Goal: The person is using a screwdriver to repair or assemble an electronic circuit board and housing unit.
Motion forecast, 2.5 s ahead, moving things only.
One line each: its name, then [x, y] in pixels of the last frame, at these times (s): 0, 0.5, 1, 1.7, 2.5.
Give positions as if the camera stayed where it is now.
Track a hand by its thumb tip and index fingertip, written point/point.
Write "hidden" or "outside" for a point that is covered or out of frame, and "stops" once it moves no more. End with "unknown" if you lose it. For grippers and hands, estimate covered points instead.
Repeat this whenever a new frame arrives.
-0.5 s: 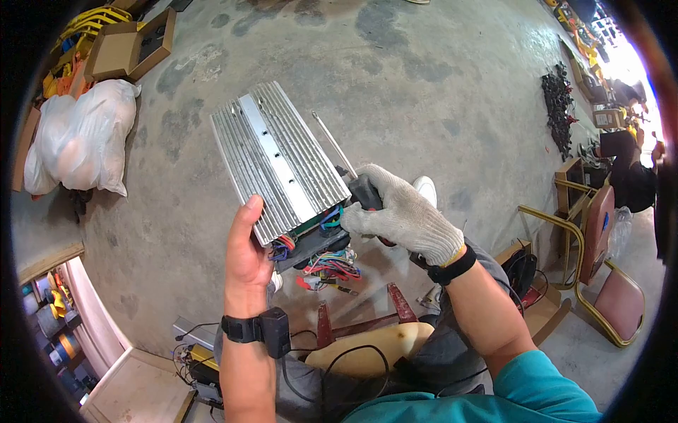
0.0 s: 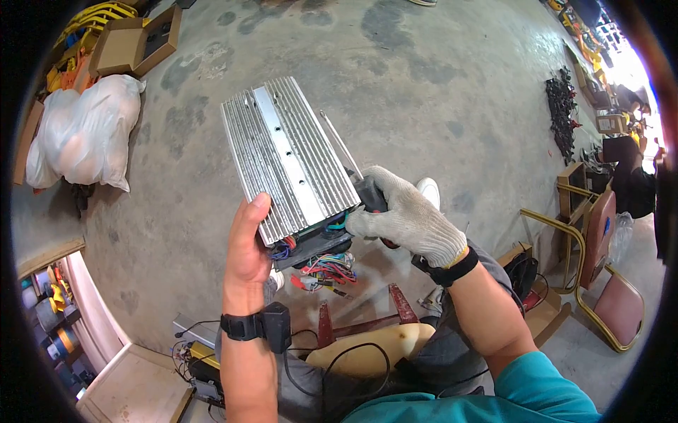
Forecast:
finned silver aluminum housing unit: [290, 165] [290, 166] [292, 166] [336, 187] [339, 188]
screwdriver with black and red handle: [364, 187] [365, 187] [367, 188] [398, 167] [394, 206]
left hand: [254, 194]/[278, 182] [252, 193]/[277, 188] [263, 208]/[278, 187] [307, 244]/[309, 196] [259, 199]/[294, 196]
right hand: [350, 223]/[361, 201] [349, 222]/[356, 200] [352, 227]/[356, 205] [382, 164]/[373, 160] [378, 162]/[358, 171]

